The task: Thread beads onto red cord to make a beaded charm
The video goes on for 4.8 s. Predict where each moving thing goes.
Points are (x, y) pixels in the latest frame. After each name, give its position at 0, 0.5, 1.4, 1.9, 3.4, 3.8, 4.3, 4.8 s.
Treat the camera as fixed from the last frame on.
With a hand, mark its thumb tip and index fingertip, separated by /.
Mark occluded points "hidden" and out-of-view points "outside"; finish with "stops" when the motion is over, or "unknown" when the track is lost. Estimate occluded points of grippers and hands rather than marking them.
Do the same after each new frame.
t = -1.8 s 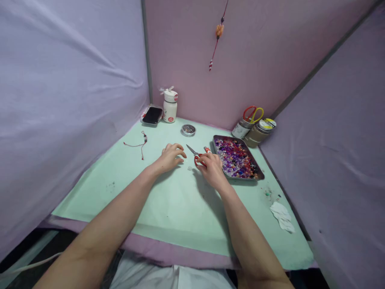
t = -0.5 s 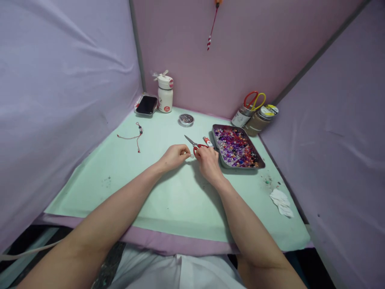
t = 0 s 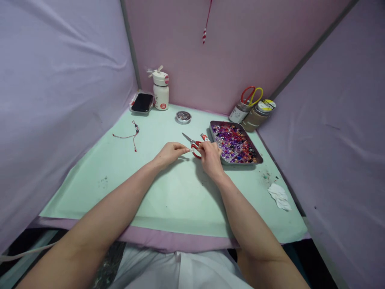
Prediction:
left hand: (190, 149)/(189, 152) (185, 149)/(187, 144) (191, 150)/(190, 153) (189, 145)/(189, 150) (197, 147)/(193, 153) (195, 145)/(189, 149) (192, 145)/(187, 149) (195, 146)/(190, 151)
right hand: (202, 149)/(198, 152) (202, 150)/(199, 153) (200, 150)/(197, 154) (197, 145)/(197, 147) (200, 144)/(198, 148) (198, 145)/(196, 147) (197, 147)/(194, 147) (201, 145)/(202, 145)

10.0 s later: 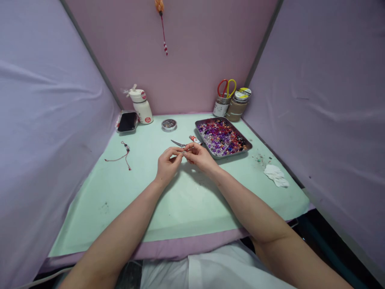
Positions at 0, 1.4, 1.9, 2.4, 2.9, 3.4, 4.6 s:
left hand: (182, 155)/(181, 158) (184, 157)/(184, 159) (180, 151)/(179, 154) (176, 148)/(174, 150) (178, 149)/(175, 149) (177, 148)/(175, 148) (174, 153)/(178, 154)

